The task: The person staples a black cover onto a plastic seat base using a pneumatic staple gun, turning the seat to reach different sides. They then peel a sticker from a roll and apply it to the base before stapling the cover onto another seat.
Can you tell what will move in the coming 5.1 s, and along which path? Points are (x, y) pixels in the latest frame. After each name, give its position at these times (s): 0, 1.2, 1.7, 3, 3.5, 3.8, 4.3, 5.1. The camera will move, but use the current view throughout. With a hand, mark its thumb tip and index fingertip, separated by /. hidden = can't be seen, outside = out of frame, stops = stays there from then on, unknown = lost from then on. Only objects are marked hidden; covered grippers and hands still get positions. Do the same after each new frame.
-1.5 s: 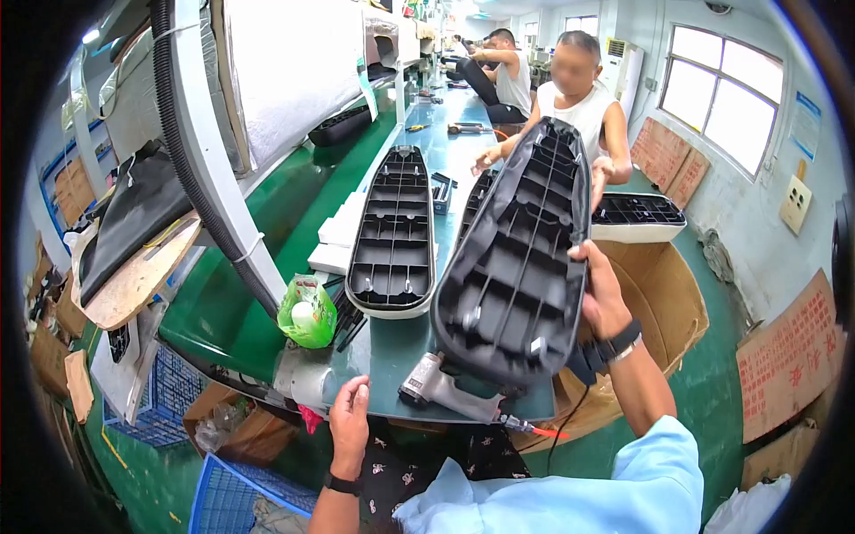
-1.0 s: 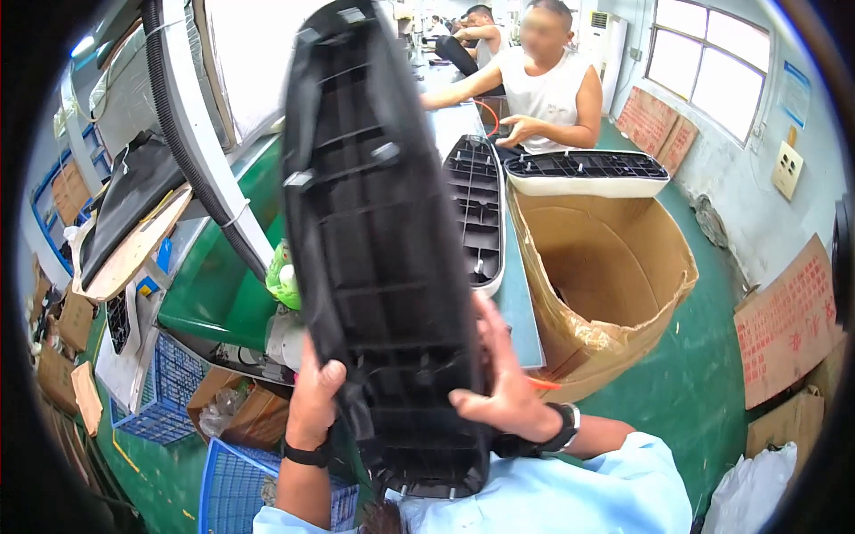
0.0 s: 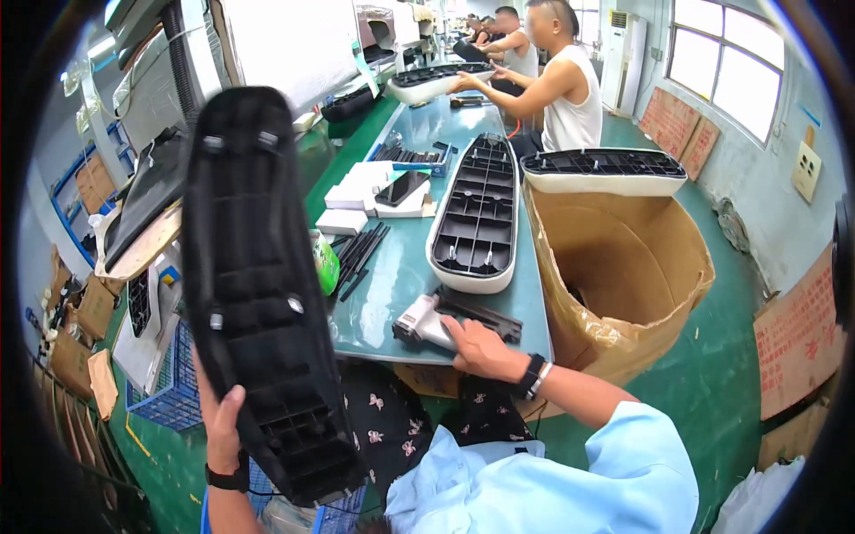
black covered seat: (261, 300) (435, 335) (436, 332) (439, 343) (427, 366) (426, 369) (392, 367) (445, 331)
pneumatic staple gun: (444, 324) (578, 390) (562, 375) (547, 382) (512, 398) (478, 416) (505, 418) (498, 358)
left hand: (236, 392)/(206, 339) (377, 349)/(414, 303) (379, 343)/(422, 300) (432, 327)/(453, 280) (438, 328)/(455, 281) (443, 330)/(458, 283) (425, 308)/(429, 260) (474, 254)/(464, 218)
right hand: (459, 357)/(448, 319) (563, 427)/(566, 414) (553, 409)/(556, 388) (541, 419)/(540, 394) (507, 437)/(510, 419) (476, 455)/(477, 435) (501, 460)/(501, 438) (500, 391)/(507, 382)

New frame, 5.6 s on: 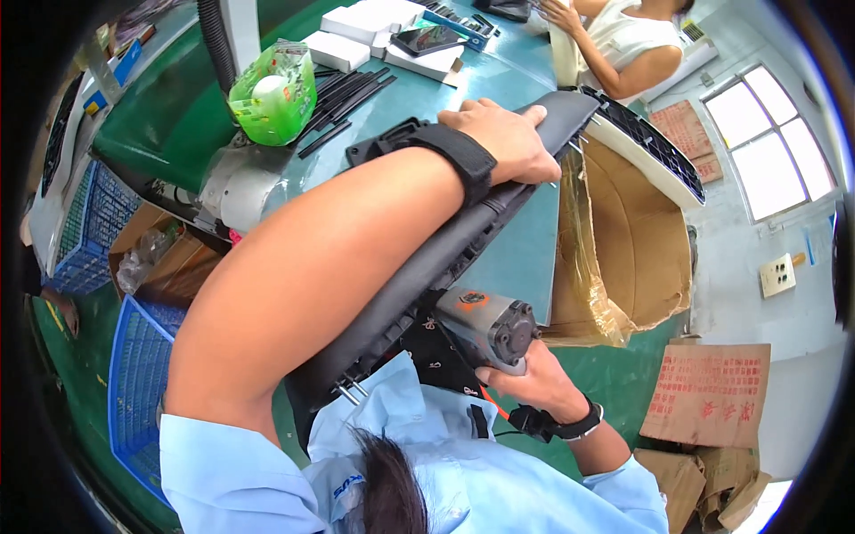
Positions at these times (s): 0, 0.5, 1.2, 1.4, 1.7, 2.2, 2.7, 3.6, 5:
black covered seat: (448, 247) (439, 250) (419, 219) (458, 153) (491, 140) (515, 148) (454, 111) (307, 213) (268, 245)
pneumatic staple gun: (484, 327) (458, 385) (498, 389) (550, 375) (536, 363) (506, 356) (510, 361) (507, 344) (470, 354)
left hand: (536, 168)/(525, 114) (534, 164)/(524, 111) (513, 110)/(508, 56) (473, 4)/outside outside (532, 7)/outside (378, 4)/outside (249, 312)/(208, 274) (250, 335)/(267, 277)
right hand: (481, 373)/(483, 354) (459, 428)/(454, 395) (488, 435)/(487, 408) (529, 420)/(523, 398) (522, 400)/(526, 365) (499, 398)/(501, 384) (502, 404)/(496, 385) (497, 389)/(490, 358) (466, 416)/(448, 395)

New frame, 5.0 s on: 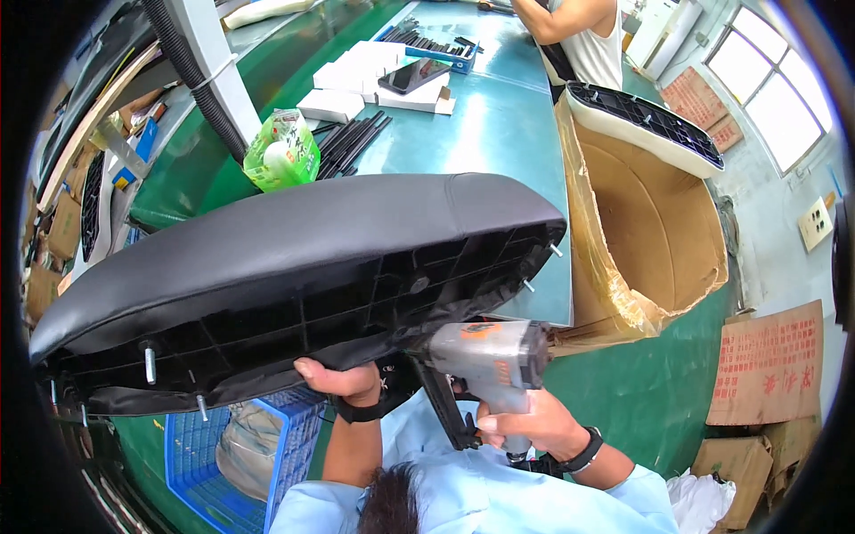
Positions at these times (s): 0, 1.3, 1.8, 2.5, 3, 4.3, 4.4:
black covered seat: (294, 287) (389, 270) (398, 282) (407, 287) (413, 269) (430, 255) (427, 256)
pneumatic staple gun: (484, 363) (535, 338) (491, 348) (460, 366) (547, 348) (475, 370) (473, 370)
left hand: (287, 363)/(296, 313) (194, 382)/(197, 351) (224, 396)/(227, 363) (270, 403)/(264, 383) (279, 383)/(269, 341) (354, 368)/(325, 337) (353, 366)/(325, 335)
right hand: (483, 422)/(469, 404) (530, 383)/(526, 365) (491, 402)/(486, 377) (460, 413)/(469, 406) (520, 396)/(527, 393) (473, 422)/(490, 408) (475, 425)/(490, 409)

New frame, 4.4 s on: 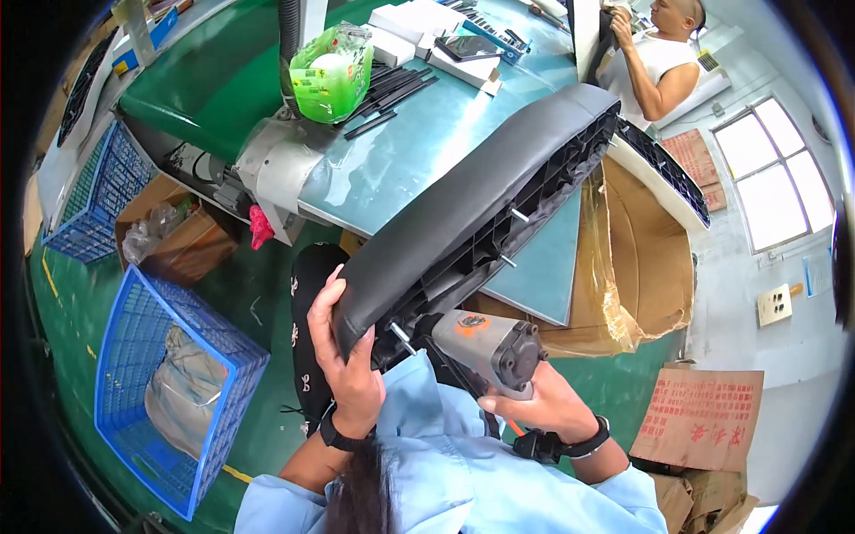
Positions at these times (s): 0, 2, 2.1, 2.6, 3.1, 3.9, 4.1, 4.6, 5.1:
black covered seat: (481, 220) (551, 162) (555, 170) (545, 157) (492, 137) (526, 139) (535, 157) (449, 106) (133, 219)
pneumatic staple gun: (484, 350) (544, 373) (530, 370) (531, 357) (531, 368) (586, 374) (592, 370) (601, 293) (542, 229)
left hand: (365, 324)/(336, 281) (531, 160)/(513, 87) (541, 172)/(529, 98) (522, 187)/(500, 106) (454, 209)/(382, 124) (477, 183)/(417, 93) (502, 170)/(455, 92) (354, 223)/(320, 147) (193, 395)/(159, 351)
right hand: (482, 406)/(490, 393) (528, 413)/(529, 379) (528, 408)/(527, 368) (514, 403)/(510, 389) (508, 414)/(492, 401) (546, 417)/(549, 383) (551, 409)/(552, 378) (570, 330)/(589, 300) (513, 264)/(532, 219)

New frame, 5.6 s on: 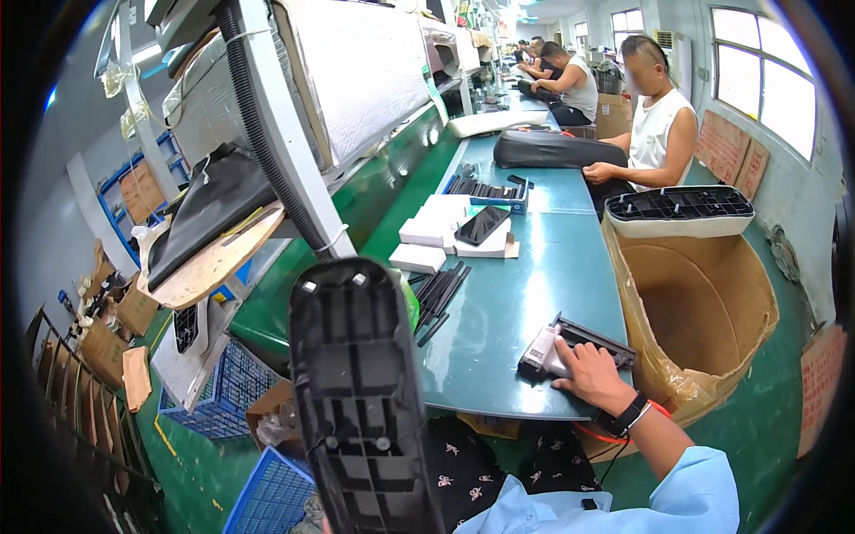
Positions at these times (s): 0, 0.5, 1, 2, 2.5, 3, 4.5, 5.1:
black covered seat: (361, 407) (460, 349) (471, 353) (486, 345) (496, 349) (499, 387) (511, 367) (488, 369)
green sticker sheet with black magnet: (437, 100) (437, 100) (437, 100) (437, 100) (437, 100) (437, 100) (427, 111) (330, 118)
left hand: outside/(331, 504) (406, 414)/(403, 382) (387, 394)/(393, 384) (411, 498)/(410, 456) (349, 476)/(357, 464) (322, 481)/(339, 483) (309, 393)/(323, 403) (332, 442)/(347, 445)
right hand: (557, 386)/(561, 341) (572, 381)/(579, 340) (590, 400)/(591, 363) unknown

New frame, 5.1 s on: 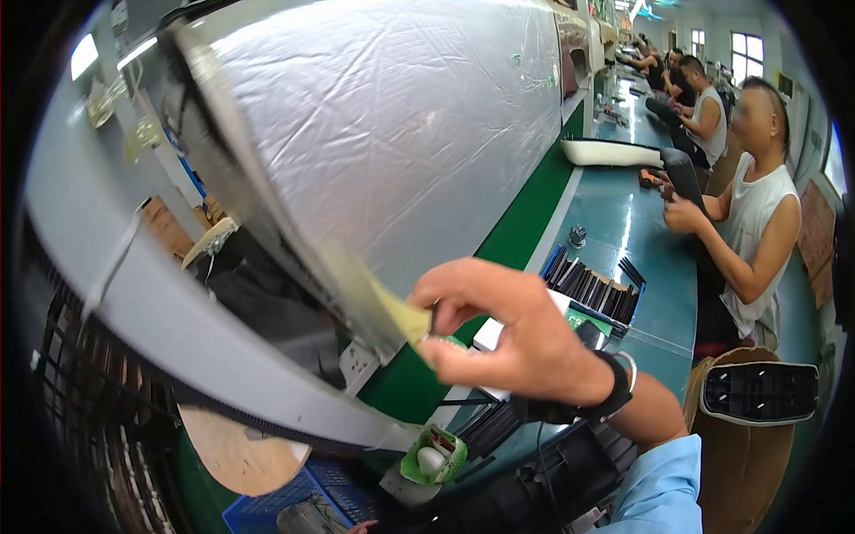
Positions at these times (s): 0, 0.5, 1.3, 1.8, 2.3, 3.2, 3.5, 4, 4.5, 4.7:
black covered seat: (514, 494) (503, 479) (477, 520) (477, 520) (477, 520) (477, 520) (477, 520) (477, 520) (487, 520) (499, 519)
green sticker sheet with black magnet: (381, 304) (298, 422) (388, 402) (369, 419) (366, 417) stops
left hand: (353, 533)/(366, 526) (374, 525)/(382, 514) (340, 521)/(357, 495) (396, 414)/(396, 395) (398, 406)/(399, 387) outside/(272, 525) outside/(300, 533) outside outside/(395, 530) outside/(384, 529)
right hand: (432, 346)/(422, 301) (303, 424)/(299, 397) (407, 391)/(405, 378) (415, 423)/(415, 415) (399, 427)/(412, 423) outside (488, 505)/(491, 506) (498, 506)/(499, 500) outside outside

